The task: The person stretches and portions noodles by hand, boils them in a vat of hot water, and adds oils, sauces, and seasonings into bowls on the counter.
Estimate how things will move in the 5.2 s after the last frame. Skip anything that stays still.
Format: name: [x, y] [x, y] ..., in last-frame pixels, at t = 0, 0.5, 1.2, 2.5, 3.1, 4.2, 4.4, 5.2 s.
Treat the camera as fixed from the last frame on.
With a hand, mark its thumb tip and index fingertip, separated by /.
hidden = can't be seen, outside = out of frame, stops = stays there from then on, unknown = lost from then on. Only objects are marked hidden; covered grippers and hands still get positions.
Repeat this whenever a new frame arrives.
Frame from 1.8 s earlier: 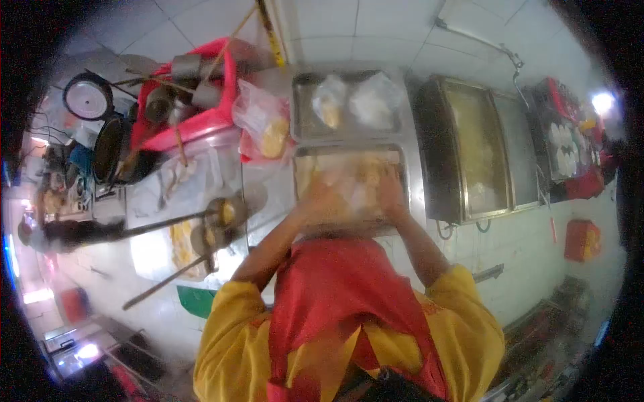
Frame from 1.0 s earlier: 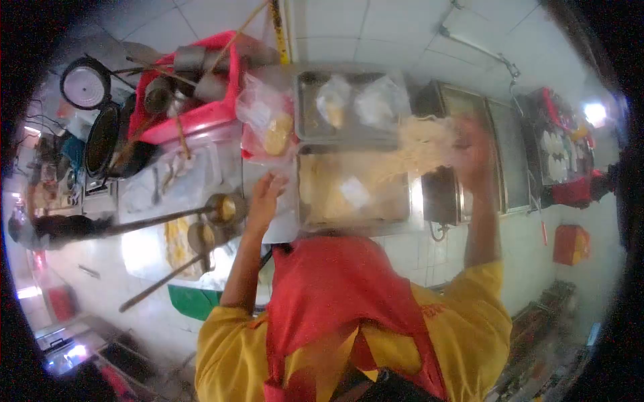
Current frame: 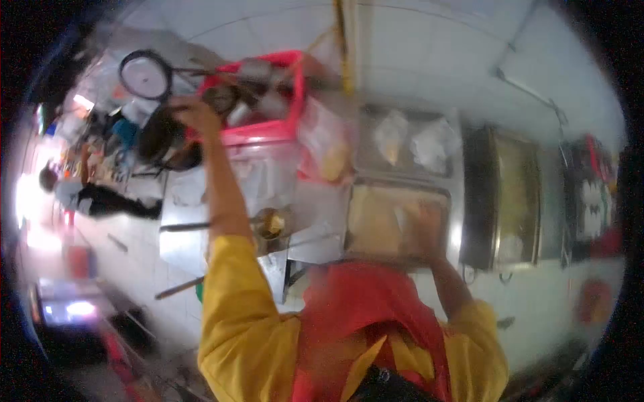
long-handled noodle strainer: [220, 99] [276, 134] [337, 239] [310, 235] stops
long-handled noodle strainer: [247, 244] [247, 244] [247, 244] [247, 244] [247, 244] [237, 253] [231, 253] [243, 254]
handful of raw noodles: [425, 219] [453, 196] [346, 228] [312, 235] stops
left hand: [190, 104]/[176, 95] [96, 116]/[120, 96] [300, 274]/[329, 240] [217, 255]/[216, 256] [231, 293]/[233, 292] [247, 291]/[249, 289] [233, 277]/[237, 275] [226, 258]/[222, 251]
right hand: [410, 222]/[414, 203] [460, 185]/[457, 176] [339, 226]/[334, 207] [346, 250]/[345, 236] [369, 240]/[368, 233] [278, 265]/[278, 255] [282, 269]/[280, 251] [288, 275]/[291, 253]

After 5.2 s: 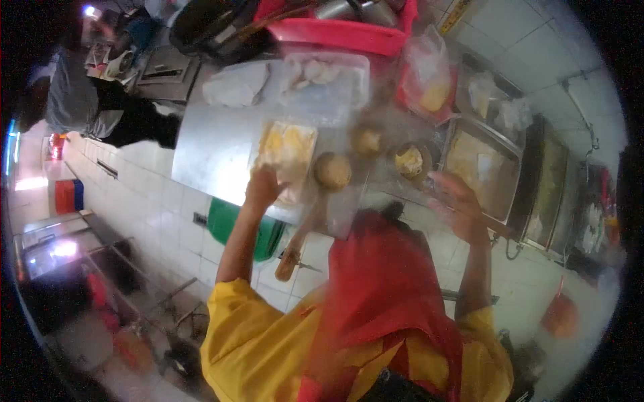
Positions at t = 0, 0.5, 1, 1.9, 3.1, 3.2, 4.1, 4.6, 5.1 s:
long-handled noodle strainer: [412, 161] [410, 161] [406, 167] [399, 149] [555, 155] stops
long-handled noodle strainer: [367, 139] [367, 139] [367, 139] [380, 224] [567, 182] [562, 173] [564, 207] [563, 218] [550, 212]
long-handled noodle strainer: [332, 170] [332, 170] [332, 170] [346, 195] [565, 210] [559, 202] [563, 205] [560, 216] [543, 215]
metal tongs: hidden hidden hidden hidden [580, 273] [568, 260] [578, 248] [581, 243] [565, 219]
left hand: [288, 176]/[282, 166] [274, 174]/[272, 172] [312, 214]/[323, 182] [363, 207]/[362, 213] [581, 210]/[572, 204] [575, 201]/[566, 197] [587, 206]/[582, 196] [584, 219]/[578, 212] [570, 210]/[564, 213]
right hand: [431, 202]/[434, 175] [435, 204]/[435, 177] [396, 200]/[399, 195] [479, 149]/[477, 149] [582, 282]/[581, 282] [567, 273]/[566, 273] [580, 249]/[580, 247] [581, 243]/[580, 239] [566, 220]/[564, 218]

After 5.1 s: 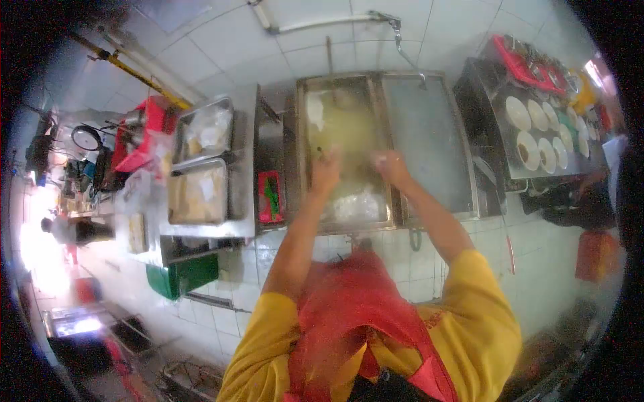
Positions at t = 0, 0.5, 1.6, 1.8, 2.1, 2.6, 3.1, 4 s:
long-handled noodle strainer: [347, 169] [351, 167] [324, 170] [322, 171] [319, 172] [341, 169] stops
long-handled noodle strainer: [327, 181] [333, 181] [335, 192] [332, 194] [329, 194] [331, 184] stops
metal tongs: [374, 161] [375, 160] [342, 147] [353, 146] [349, 131] [360, 87] [357, 83] [390, 87]
left hand: [334, 147]/[334, 158] [341, 156]/[333, 152] [349, 155]/[345, 145] [348, 154]/[343, 144] [347, 154]/[345, 148] [270, 241]/[264, 233] [273, 333]/[276, 336] [260, 318]/[268, 316]
right hand: [375, 161]/[374, 159] [381, 151]/[381, 146] [334, 147]/[335, 146] [346, 153]/[339, 147] [343, 138]/[342, 135] [359, 85]/[362, 83] [356, 84]/[358, 83] [388, 84]/[389, 83]

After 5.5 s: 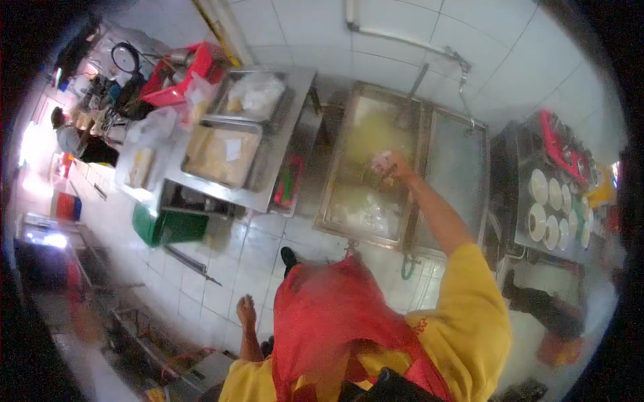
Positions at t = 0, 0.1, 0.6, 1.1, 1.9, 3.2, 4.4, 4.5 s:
metal tongs: [380, 164] [379, 167] [379, 160] [434, 127] [419, 120] [403, 157] [449, 133] [438, 129]
left hand: [246, 294]/[251, 297] [247, 295]/[251, 299] [249, 306]/[254, 310] [248, 302]/[253, 305] [247, 310]/[251, 312] [248, 310]/[250, 311] [246, 307]/[252, 311] [245, 304]/[250, 307]
right hand: [378, 158]/[374, 154] [380, 174]/[374, 162] [373, 165]/[375, 163] [434, 117]/[437, 120] [419, 113]/[416, 115] [403, 145]/[406, 144] [444, 129]/[443, 129] [437, 124]/[437, 126]

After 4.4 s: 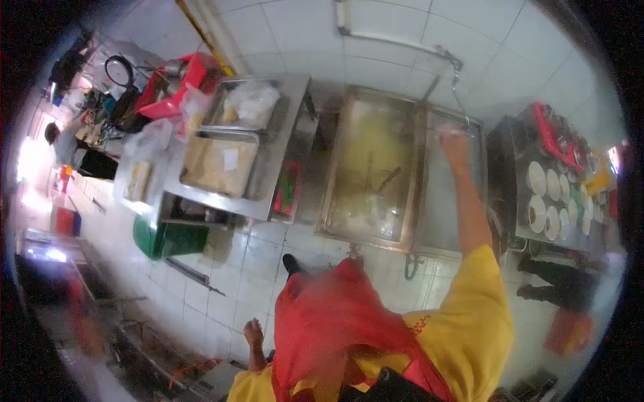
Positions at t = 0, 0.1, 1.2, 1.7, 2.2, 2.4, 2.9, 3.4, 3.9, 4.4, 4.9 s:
metal tongs: [445, 132] [433, 129] [521, 274] [483, 247] stops
left hand: [252, 316]/[257, 320] [250, 313]/[255, 316] [256, 272]/[259, 274] [265, 264]/[265, 264] [349, 257]/[349, 258] [354, 254]/[352, 255] [346, 259]/[345, 262] [400, 314]/[399, 311] [548, 292]/[545, 291] [571, 232]/[569, 224] [557, 193]/[555, 172]
right hand: [440, 128]/[438, 128] [432, 124]/[432, 126] [516, 262]/[520, 256] [467, 279]/[473, 278] [318, 379]/[318, 379] outside [302, 390]/[303, 388] [422, 360]/[424, 358] [453, 362]/[451, 363] [520, 316]/[518, 318] [571, 202]/[571, 197]

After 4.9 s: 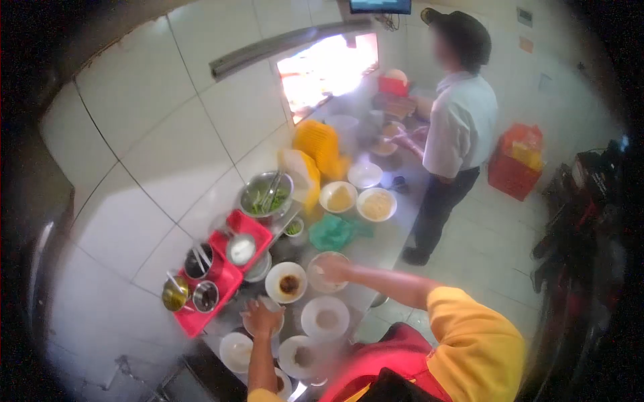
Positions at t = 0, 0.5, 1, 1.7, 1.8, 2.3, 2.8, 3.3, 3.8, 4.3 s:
metal pot of yellow oil: [175, 293] [175, 293] [175, 293] [174, 282] [171, 280] [202, 353] [212, 377] [213, 376] [230, 355] [224, 355]
metal oil spoon: [173, 281] [173, 281] [173, 281] [173, 281] [167, 271] [195, 343] [212, 348] [228, 340] [242, 330] [258, 311]
left hand: [285, 308]/[258, 295] [280, 303]/[260, 294] [175, 316]/[171, 317] [175, 303]/[167, 299] [168, 300]/[160, 296] [181, 360]/[179, 359] [201, 386]/[200, 389] [202, 385]/[200, 387] [215, 362]/[211, 365] [210, 365]/[207, 369]
right hand: [316, 272]/[313, 261] [292, 271]/[295, 268] [284, 280]/[285, 269] [273, 310]/[273, 295] [251, 305]/[252, 291] [198, 334]/[209, 331] [207, 332]/[219, 334] [230, 342]/[233, 337] [241, 322]/[250, 322] [277, 310]/[278, 305]

